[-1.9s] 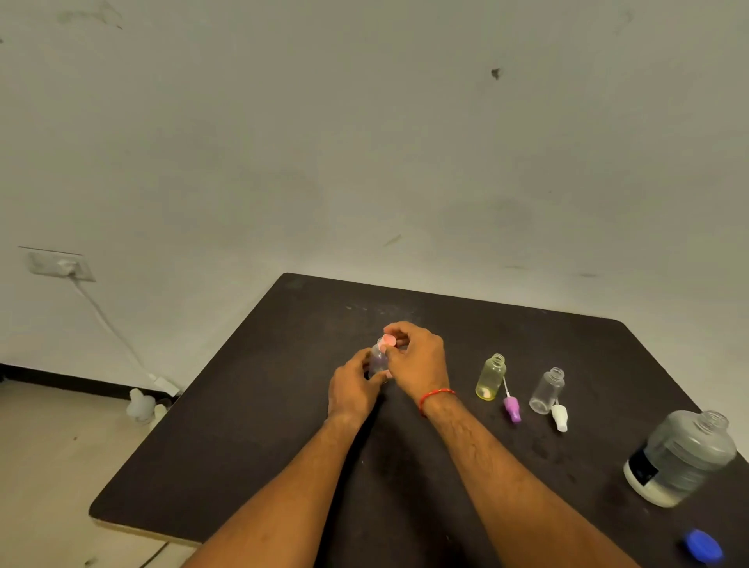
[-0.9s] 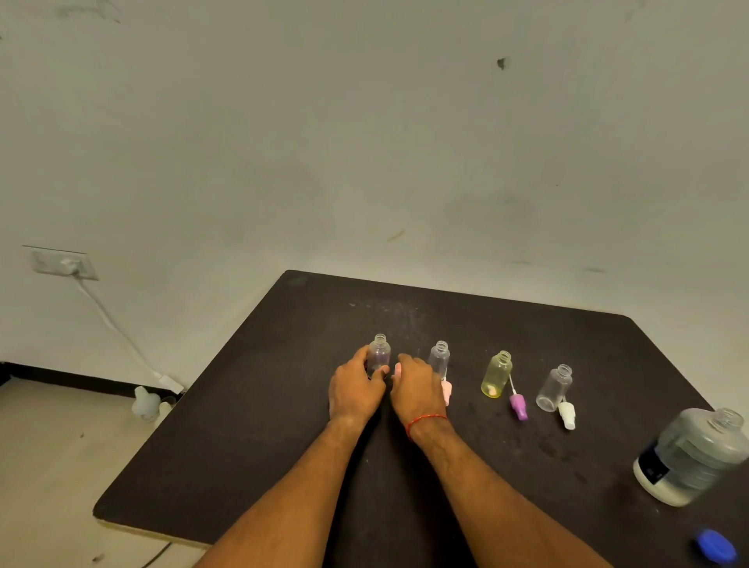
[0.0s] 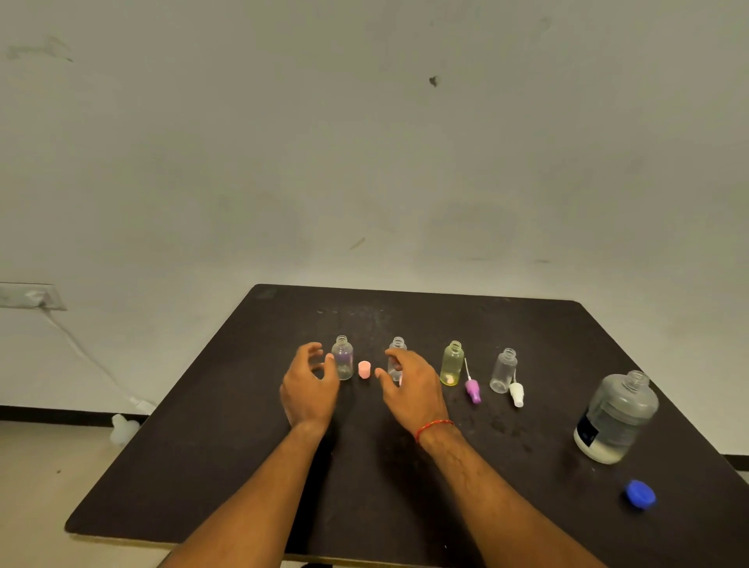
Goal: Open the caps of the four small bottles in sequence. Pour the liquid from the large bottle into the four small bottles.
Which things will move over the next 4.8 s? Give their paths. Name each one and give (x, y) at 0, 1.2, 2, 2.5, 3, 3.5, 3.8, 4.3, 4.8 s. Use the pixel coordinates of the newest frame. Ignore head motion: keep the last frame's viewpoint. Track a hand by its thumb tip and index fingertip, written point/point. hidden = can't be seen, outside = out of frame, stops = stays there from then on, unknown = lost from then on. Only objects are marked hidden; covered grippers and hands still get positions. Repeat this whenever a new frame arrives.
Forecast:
small clear bottle: (503, 370) (503, 370) (504, 364) (515, 351) (531, 355) (525, 357) (524, 355) (529, 358) (535, 360)
large clear bottle with blue label: (616, 418) (616, 418) (616, 415) (612, 392) (587, 361) (576, 358) (580, 356) (589, 353) (596, 350)
left hand: (331, 355)/(321, 346) (489, 392)/(486, 387) (516, 369)/(502, 359) (531, 358)/(517, 341) (545, 365)/(533, 332) (538, 368)/(525, 337) (538, 368)/(525, 342) (546, 372)/(534, 349) (551, 373)/(540, 348)
right hand: (379, 372)/(386, 352) (564, 407)/(578, 396) (586, 418)/(637, 390) (582, 399)/(623, 366) (572, 385)/(591, 334) (571, 383)/(581, 329) (576, 381)/(583, 324) (589, 381)/(591, 318) (601, 376)/(594, 314)

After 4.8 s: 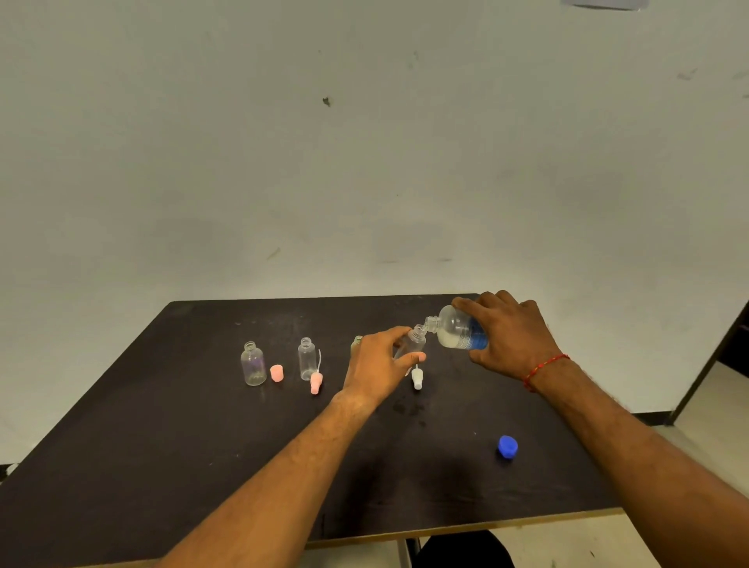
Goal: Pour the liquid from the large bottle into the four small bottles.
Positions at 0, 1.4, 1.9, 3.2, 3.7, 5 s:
small clear bottle: (412, 342) (413, 342) (413, 343) (416, 349) (403, 353) (402, 360)
large clear bottle with blue label: (463, 329) (466, 328) (466, 329) (484, 362) (482, 376) (477, 375)
left hand: (425, 351)/(417, 332) (426, 352)/(418, 333) (427, 351)/(416, 329) (428, 354)/(418, 340) (413, 355)/(400, 343) (401, 353)/(389, 340)
right hand: (466, 350)/(458, 298) (470, 345)/(457, 295) (470, 346)/(457, 296) (463, 377)/(485, 340) (459, 387)/(487, 354) (455, 387)/(482, 353)

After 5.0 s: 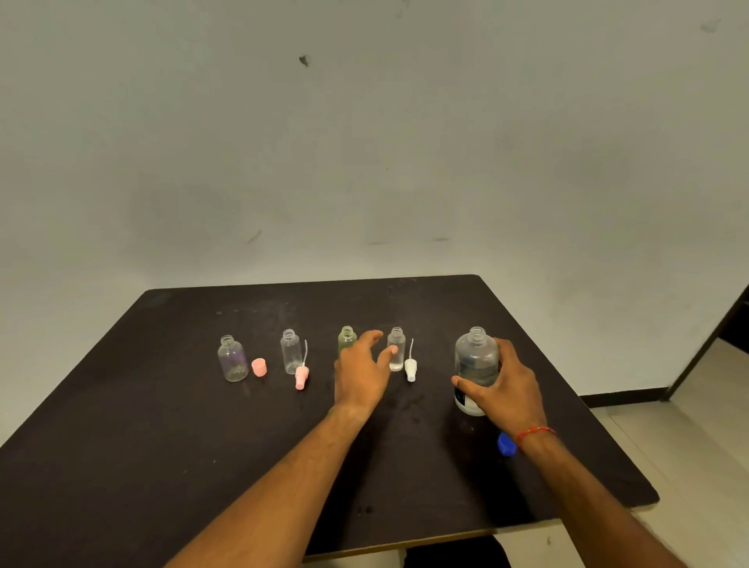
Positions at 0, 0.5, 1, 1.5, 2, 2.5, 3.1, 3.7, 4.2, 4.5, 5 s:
small yellow-tinted bottle: (346, 343) (346, 343) (346, 339) (343, 334) (337, 337) (331, 342) stops
large clear bottle with blue label: (475, 370) (439, 366) (430, 356) (405, 331) (398, 327) (395, 324) stops
left hand: (393, 345)/(380, 331) (351, 351)/(334, 340) (358, 342)/(346, 335) (356, 341)/(348, 318) (351, 344)/(345, 321) (347, 348)/(342, 325) stops
right hand: (451, 383)/(481, 344) (413, 380)/(443, 339) (407, 372)/(434, 329) (391, 358)/(401, 306) (393, 351)/(393, 296) (392, 351)/(386, 291) (389, 343)/(378, 287) stops

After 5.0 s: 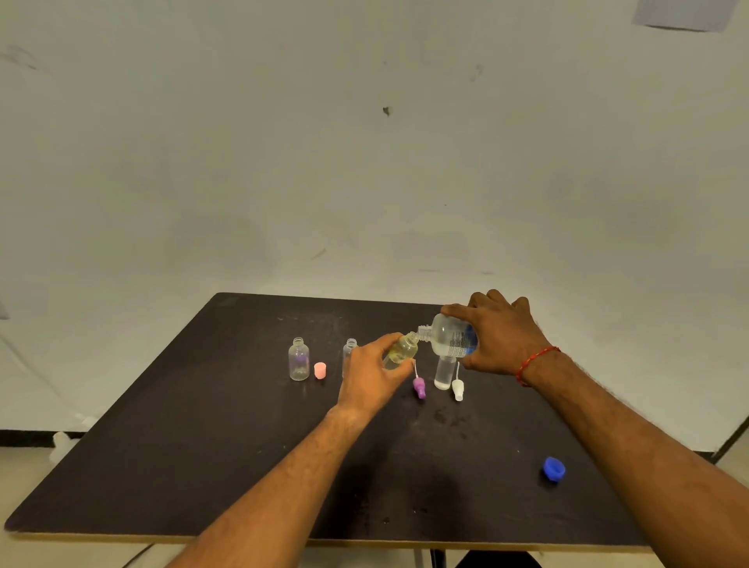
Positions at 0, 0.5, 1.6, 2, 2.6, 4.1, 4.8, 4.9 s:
small yellow-tinted bottle: (400, 350) (401, 352) (408, 352) (403, 358) (400, 363) stops
large clear bottle with blue label: (455, 336) (456, 337) (463, 349) (489, 371) (504, 381) (441, 372) (431, 363) (427, 359)
left hand: (411, 358)/(406, 336) (412, 358)/(410, 342) (419, 356)/(409, 336) (412, 359)/(400, 345) (410, 366)/(396, 352) (361, 361)/(339, 346) (356, 346)/(346, 335) (358, 344)/(348, 332)
right hand: (454, 356)/(443, 304) (456, 356)/(443, 305) (453, 371)/(459, 329) (468, 384)/(487, 347) (484, 393)/(506, 356) (418, 385)/(440, 348) (408, 377)/(427, 335) (407, 376)/(424, 331)

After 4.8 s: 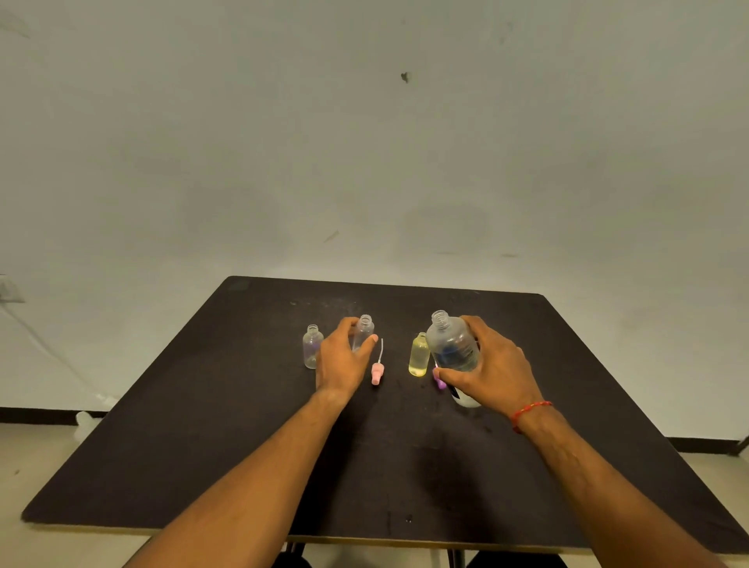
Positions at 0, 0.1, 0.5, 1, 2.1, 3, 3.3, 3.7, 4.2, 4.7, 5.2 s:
small clear bottle: (363, 334) (365, 331) (376, 333) (381, 338) (381, 342) stops
large clear bottle with blue label: (455, 355) (451, 350) (436, 336) (439, 331) (438, 324) stops
left hand: (373, 334)/(362, 323) (375, 333)/(364, 319) (389, 338)/(375, 315) (396, 344)/(383, 319) (396, 346)/(382, 318) stops
right hand: (431, 370)/(450, 325) (429, 368)/(447, 320) (423, 359)/(434, 303) (431, 354)/(433, 296) (443, 339)/(422, 288) (450, 337)/(424, 286) (449, 338)/(423, 287) (452, 337)/(423, 289) (451, 337)/(424, 288) (452, 340)/(425, 290) (448, 345)/(429, 291)

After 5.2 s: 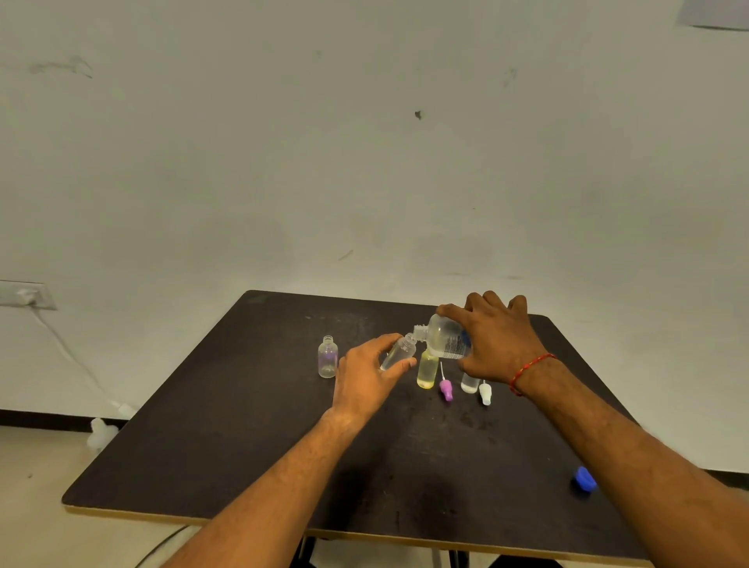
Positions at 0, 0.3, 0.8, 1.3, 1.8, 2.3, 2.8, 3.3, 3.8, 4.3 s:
small clear bottle: (398, 353) (395, 352) (368, 352) (369, 360) stops
large clear bottle with blue label: (451, 337) (451, 344) (456, 374) (458, 373) (457, 370) (439, 370) (404, 372) (404, 371) (392, 354) (394, 343)
left hand: (413, 357)/(399, 331) (406, 355)/(394, 330) (379, 352)/(367, 339) (377, 359)/(367, 347) (379, 361)/(367, 342) (352, 353)/(350, 355) (323, 361)/(312, 354) (337, 364)/(325, 347) (342, 355)/(331, 334) (352, 365)/(342, 339)
right hand: (456, 356)/(439, 305) (439, 364)/(450, 322) (435, 384)/(460, 346) (436, 381)/(461, 346) (435, 379)/(461, 343) (418, 380)/(443, 343) (380, 381)/(407, 342) (383, 379)/(408, 344) (377, 373)/(391, 327) (392, 364)/(388, 313)

